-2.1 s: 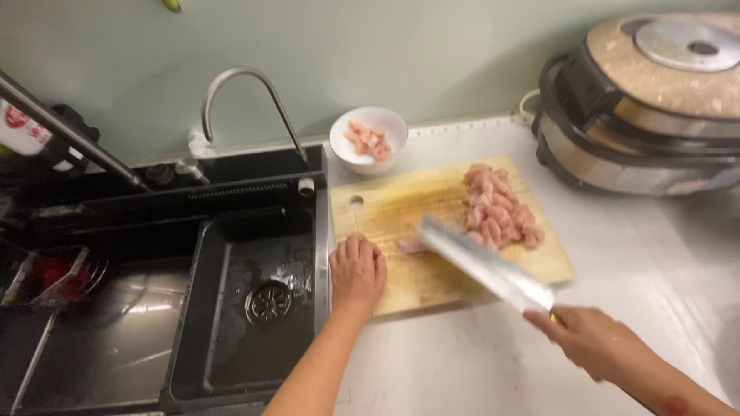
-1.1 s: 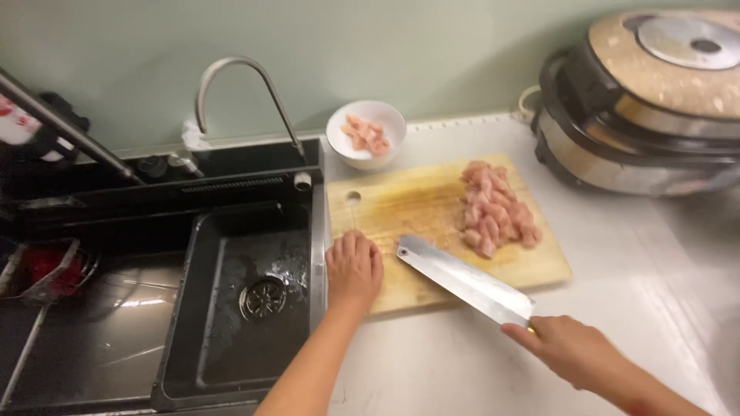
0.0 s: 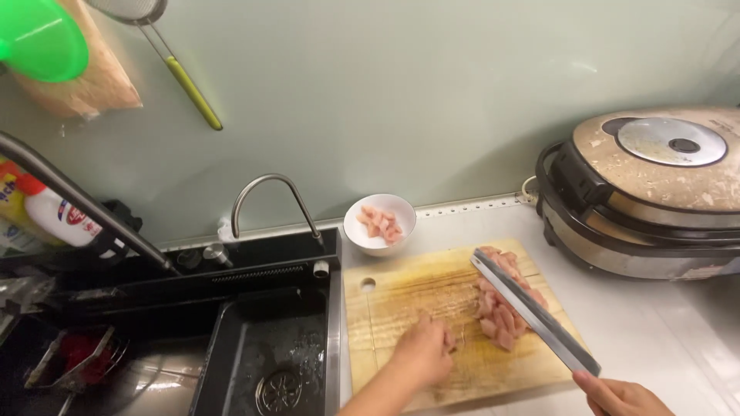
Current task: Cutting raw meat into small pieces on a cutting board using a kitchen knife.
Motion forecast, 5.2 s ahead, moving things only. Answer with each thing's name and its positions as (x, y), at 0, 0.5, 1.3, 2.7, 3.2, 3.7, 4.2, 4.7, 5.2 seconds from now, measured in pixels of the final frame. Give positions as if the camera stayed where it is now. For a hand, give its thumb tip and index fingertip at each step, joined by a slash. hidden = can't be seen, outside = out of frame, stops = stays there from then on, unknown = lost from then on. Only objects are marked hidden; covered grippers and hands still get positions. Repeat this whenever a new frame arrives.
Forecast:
steel kitchen cleaver: (543, 321) (559, 322) (522, 340) (490, 369) (505, 377) (519, 369) (488, 372) (500, 359) (520, 391)
left hand: (445, 348)/(443, 340) (472, 318)/(469, 306) (403, 337)/(402, 323) (384, 348)/(383, 343) (384, 350)/(383, 345) (385, 350)/(384, 345) (384, 351)/(385, 345) (385, 351)/(385, 347) (391, 346)/(390, 339)
right hand: (580, 374)/(605, 409) (594, 374)/outside (557, 397)/outside (513, 410)/outside outside outside outside (530, 415)/outside outside

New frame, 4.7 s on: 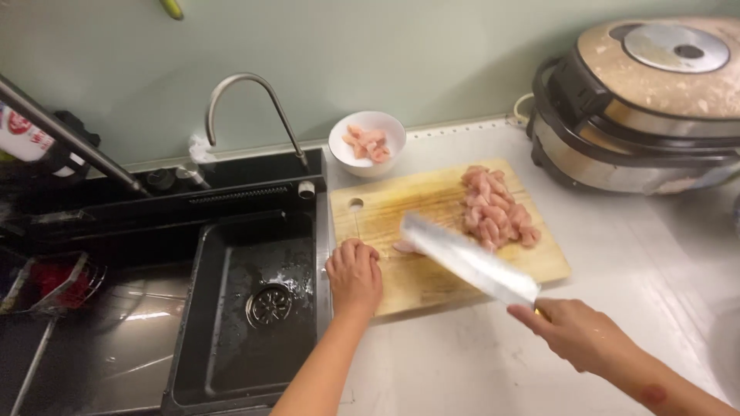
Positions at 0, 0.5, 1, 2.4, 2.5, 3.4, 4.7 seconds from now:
steel kitchen cleaver: (483, 268) (498, 297) (527, 250) (535, 239) (538, 241) (533, 234) (491, 298)
raw meat piece: (406, 246) (406, 246) (429, 254) hidden hidden hidden hidden
raw meat piece: hidden hidden hidden hidden hidden (463, 218) (406, 249)
left hand: (373, 264)/(373, 261) (378, 261)/(377, 255) (422, 268)/(424, 256) (461, 234)/(458, 221) (457, 233)/(458, 217) (461, 223)/(456, 220) (375, 268)/(377, 263)
right hand: (509, 312)/(538, 341) (536, 338)/(561, 361) (554, 291)/(569, 319) (563, 283)/(580, 322) (564, 284)/(583, 325) (557, 277)/(576, 319) (518, 333)/(541, 356)

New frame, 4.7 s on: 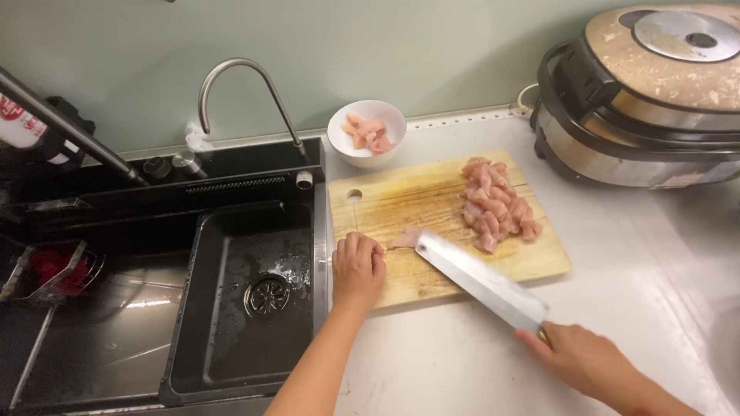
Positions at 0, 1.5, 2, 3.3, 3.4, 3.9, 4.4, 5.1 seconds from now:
steel kitchen cleaver: (493, 289) (543, 227) (553, 228) (481, 261) (480, 290) (489, 261) (493, 295) (494, 291)
left hand: (376, 257)/(377, 252) (394, 140)/(393, 132) (489, 252)/(491, 244) (382, 259)/(383, 254) stops
right hand: (519, 324)/(542, 348) (565, 274)/(580, 305) (572, 273)/(588, 309) (508, 320)/(535, 348) (503, 325)/(529, 348) (513, 311)/(541, 339) (521, 328)/(547, 352) (524, 334)/(554, 361)

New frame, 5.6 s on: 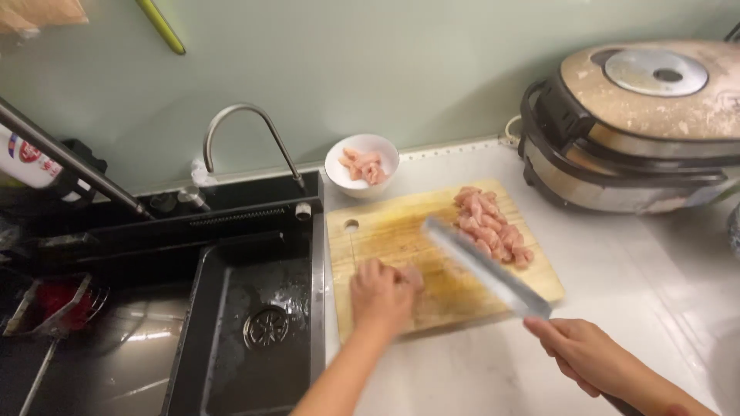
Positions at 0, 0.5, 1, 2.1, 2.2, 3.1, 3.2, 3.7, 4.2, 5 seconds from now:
steel kitchen cleaver: (497, 277) (528, 258) (530, 239) (502, 253) (496, 260) (492, 277) (491, 304) (505, 296) (484, 314) (510, 308)
raw meat piece: (413, 277) (456, 276) hidden hidden hidden hidden hidden hidden hidden hidden
raw meat piece: hidden hidden hidden (416, 256) (415, 258) (417, 272) stops
left hand: (409, 284)/(397, 282) (444, 299)/(443, 283) (387, 171)/(390, 160) (415, 271)/(407, 249) (421, 265)/(411, 262) (385, 280)/(379, 271) stops
right hand: (529, 324)/(555, 363) (555, 303)/(574, 334) (556, 286)/(575, 320) (528, 297)/(552, 336) (522, 302)/(547, 341) (516, 332)/(547, 368) (517, 343)/(548, 373) (531, 343)/(566, 379) (510, 346)/(540, 377) (542, 351)/(579, 383)

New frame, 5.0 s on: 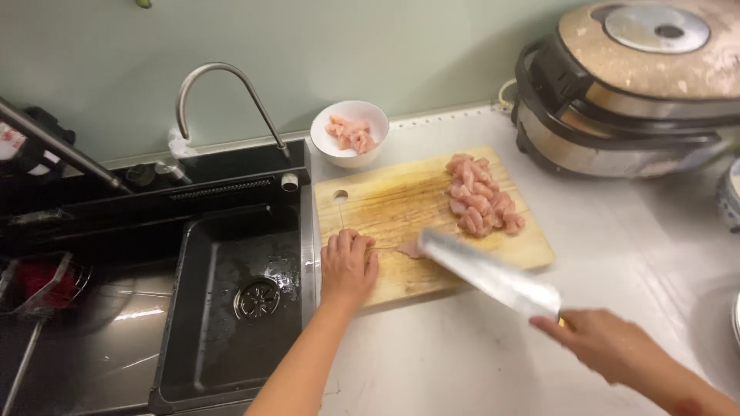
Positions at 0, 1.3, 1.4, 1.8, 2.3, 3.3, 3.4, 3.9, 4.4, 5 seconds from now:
steel kitchen cleaver: (499, 278) (517, 228) (522, 223) (530, 224) (530, 221) (499, 236) (491, 226) (472, 269) (479, 242) (478, 266)
raw meat piece: (410, 248) (388, 159) hidden hidden hidden hidden hidden hidden hidden hidden
left hand: (373, 256)/(369, 245) (394, 173)/(395, 179) (386, 145)/(376, 135) (461, 216)/(459, 199) (461, 226)/(459, 203) (386, 239)/(383, 236) (379, 246)/(378, 240) (367, 252)/(367, 238) stops
right hand: (530, 319)/(565, 349) (544, 270)/(558, 297) (549, 268)/(566, 299) (558, 271)/(573, 306) (556, 265)/(571, 303) (525, 284)/(549, 311) (514, 290)/(535, 309) (495, 308)/(522, 332) (501, 299)/(530, 329) (502, 298)/(531, 326)

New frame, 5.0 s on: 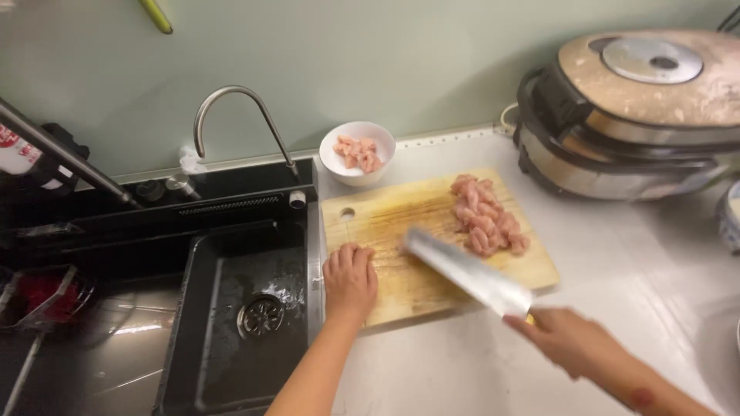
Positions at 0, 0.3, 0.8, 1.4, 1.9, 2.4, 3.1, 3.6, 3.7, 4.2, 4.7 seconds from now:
steel kitchen cleaver: (481, 281) (486, 287) (496, 273) (476, 271) (490, 295) (500, 281) (483, 265) (507, 254) (510, 253) (528, 244) (536, 243)
raw meat piece: (404, 247) (404, 247) (404, 247) (404, 247) (404, 247) (404, 247) (404, 247) (404, 247) (430, 258) hidden hidden
left hand: (369, 266)/(370, 253) (368, 265)/(368, 253) (369, 266)/(368, 253) (369, 265)/(368, 257) (371, 265)/(370, 253) (370, 267)/(369, 255) (371, 263)/(371, 250) (412, 263)/(412, 243) (424, 258)/(422, 243) (390, 153)/(383, 145) (470, 231)/(462, 212)
right hand: (505, 313)/(535, 342) (512, 320)/(537, 346) (524, 328)/(554, 353) (501, 323)/(528, 351) (515, 328)/(537, 353) (527, 335)/(552, 362) (510, 317)/(536, 345) (530, 297)/(554, 333) (532, 296)/(556, 332) (553, 288)/(570, 318) (561, 289)/(577, 322)

